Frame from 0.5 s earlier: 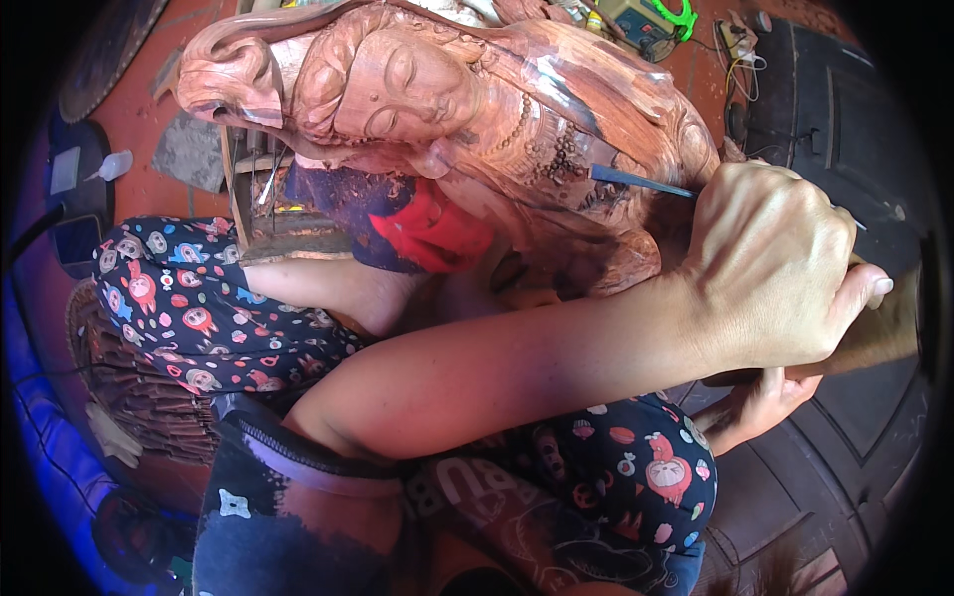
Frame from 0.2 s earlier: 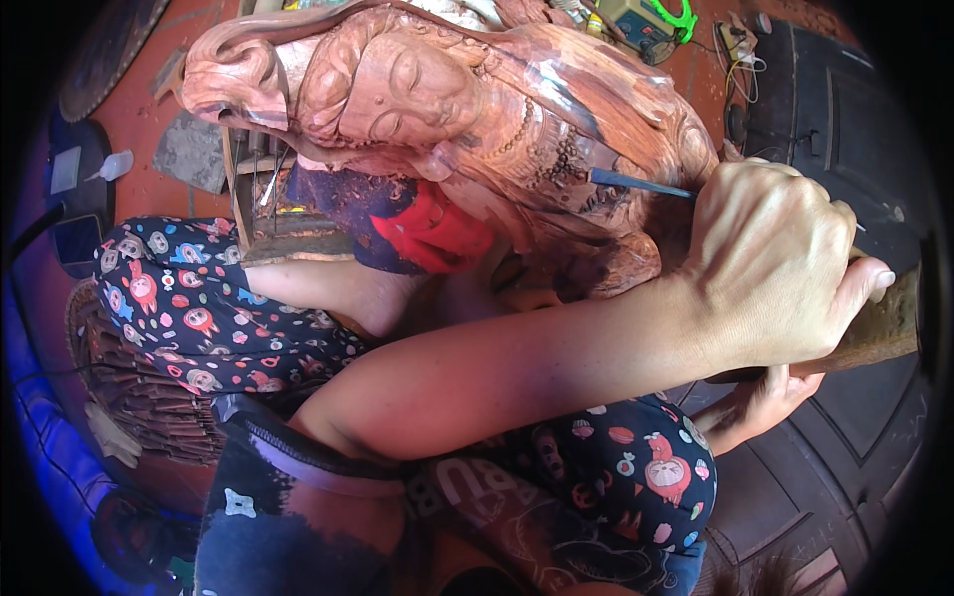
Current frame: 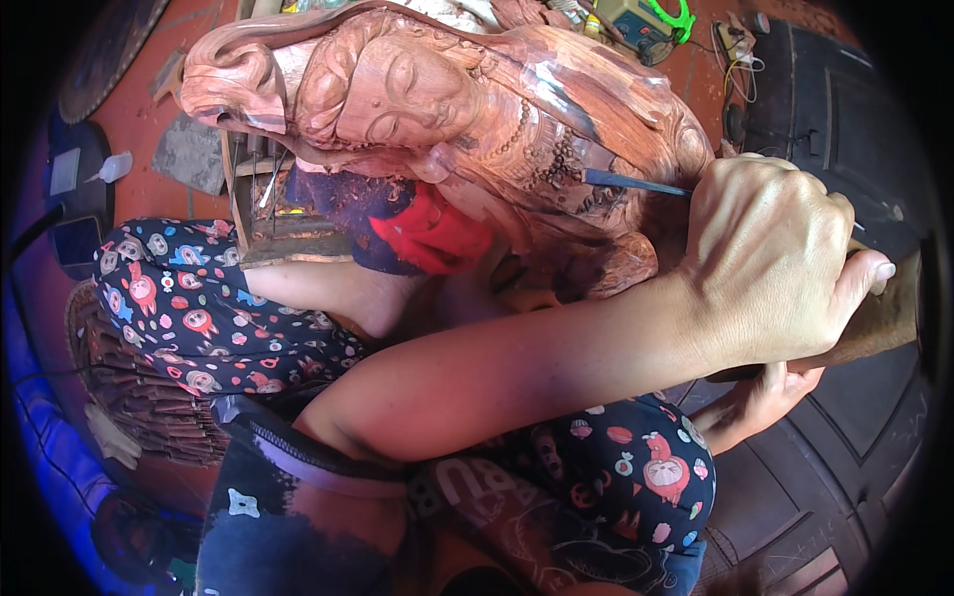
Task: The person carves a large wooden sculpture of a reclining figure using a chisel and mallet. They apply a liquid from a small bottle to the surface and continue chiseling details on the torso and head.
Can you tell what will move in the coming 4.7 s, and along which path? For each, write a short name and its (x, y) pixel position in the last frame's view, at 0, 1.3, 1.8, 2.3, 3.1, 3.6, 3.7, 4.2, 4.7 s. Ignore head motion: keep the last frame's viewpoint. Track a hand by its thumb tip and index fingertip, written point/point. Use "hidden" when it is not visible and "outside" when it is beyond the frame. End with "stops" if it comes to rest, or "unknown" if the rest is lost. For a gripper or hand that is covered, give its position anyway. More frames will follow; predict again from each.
blue steel chisel with wooden handle: (662, 188) (661, 197) (657, 196) (655, 190) (685, 234) (662, 212) (657, 209) (651, 207) (644, 209)
wooden club mallet: (856, 337) (840, 336) (825, 356) (830, 357) (839, 341) (811, 363) (809, 358) (803, 366) (793, 381)
left hand: (860, 279)/(813, 242) (836, 303)/(790, 263) (840, 306)/(794, 268) (845, 304)/(801, 265) (823, 379)/(791, 337) (823, 325)/(777, 294) (822, 319)/(776, 291) (820, 313)/(774, 290) (811, 320)/(762, 294)
right hand: (775, 335)/(811, 319) (762, 335)/(795, 319) (763, 339)/(795, 330) (760, 345)/(794, 336) (750, 342)/(782, 330) (742, 348)/(769, 336) (738, 348)/(767, 340) (739, 350)/(768, 343) (728, 352)/(761, 344)

